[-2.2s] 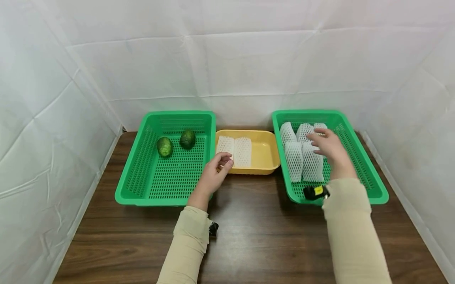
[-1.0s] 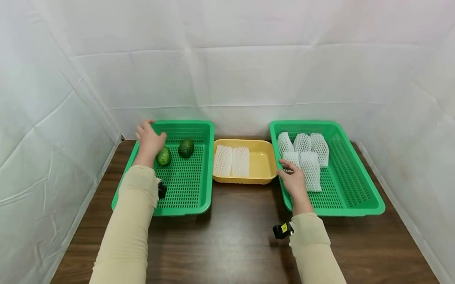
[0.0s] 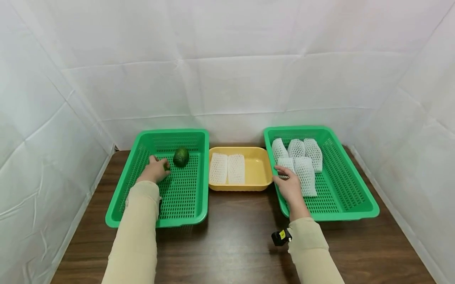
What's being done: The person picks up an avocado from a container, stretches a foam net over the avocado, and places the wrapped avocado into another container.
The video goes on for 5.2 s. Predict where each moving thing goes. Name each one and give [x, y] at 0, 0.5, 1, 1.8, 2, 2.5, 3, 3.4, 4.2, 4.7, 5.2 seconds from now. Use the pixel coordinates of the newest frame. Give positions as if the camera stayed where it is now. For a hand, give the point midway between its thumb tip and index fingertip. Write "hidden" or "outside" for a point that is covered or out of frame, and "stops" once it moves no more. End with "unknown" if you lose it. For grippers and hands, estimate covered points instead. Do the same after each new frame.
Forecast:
green avocado: [166, 166] [165, 169] [165, 172] [168, 154] [174, 151] [200, 151] [220, 156] [235, 164] [246, 184] [249, 199] [248, 205]
left hand: [174, 169] [171, 172] [171, 169] [175, 152] [180, 150] [205, 150] [225, 156] [239, 163] [249, 183] [250, 198] [250, 202]

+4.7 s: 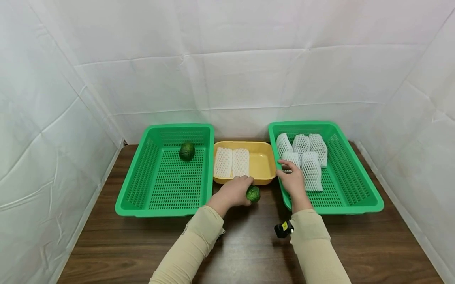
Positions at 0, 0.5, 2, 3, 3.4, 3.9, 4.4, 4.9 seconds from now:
green avocado: [252, 193] [252, 199] [248, 202] stops
white foam net sleeve: [241, 163] [241, 163] [241, 163] [240, 160] [239, 145] [226, 158] [229, 157] [231, 163]
left hand: [254, 192] [254, 196] [236, 169] [228, 171] [225, 163] [224, 157] [217, 161] [230, 165]
right hand: [278, 165] [278, 164] [265, 151] [247, 161] [249, 148] [236, 158] [251, 156] [243, 163]

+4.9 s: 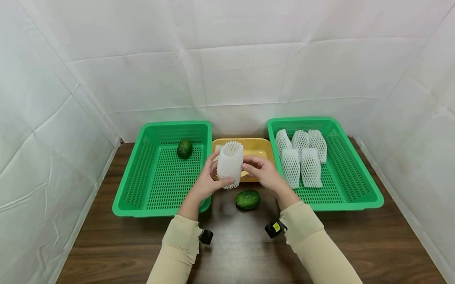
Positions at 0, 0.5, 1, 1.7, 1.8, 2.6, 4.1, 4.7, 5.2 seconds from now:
green avocado: [247, 200] [247, 200] [243, 201] [252, 163] [254, 150] [236, 146] [225, 159] [222, 162] [221, 164]
white foam net sleeve: [230, 164] [225, 165] [225, 167] [225, 166] [225, 166] [226, 167] [223, 172] stops
right hand: [242, 161] [244, 180] [241, 199] [250, 163] [254, 150] [240, 141] [229, 153] [227, 156] [226, 156]

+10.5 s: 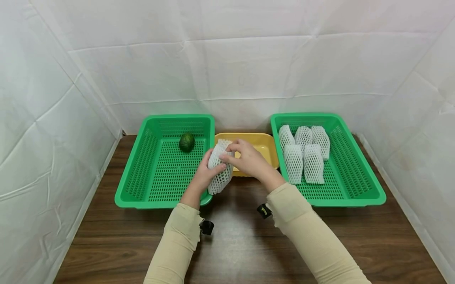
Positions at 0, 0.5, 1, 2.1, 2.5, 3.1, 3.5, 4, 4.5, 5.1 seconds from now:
green avocado: [221, 168] [220, 166] [221, 167] [220, 168] [224, 168] [226, 160] [227, 161] [256, 146] [307, 140] [336, 154]
white foam net sleeve: [220, 169] [220, 167] [221, 169] [220, 169] [224, 169] [226, 161] [227, 161] [256, 146] [307, 140] [336, 154]
right hand: [225, 155] [232, 164] [235, 163] [226, 159] [230, 154] [228, 152] [229, 153] [257, 139] [306, 132] [334, 147]

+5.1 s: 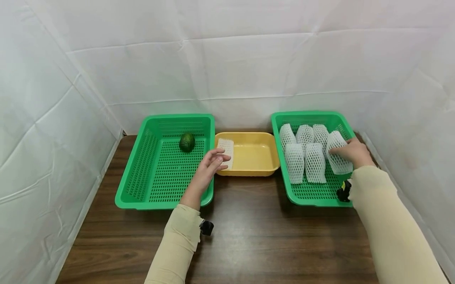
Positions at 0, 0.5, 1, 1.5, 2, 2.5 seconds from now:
green avocado: [338, 153] [332, 160] [332, 163] [332, 162] [333, 163] hidden
white foam net sleeve: [338, 153] [332, 160] [332, 163] [332, 162] [333, 163] hidden

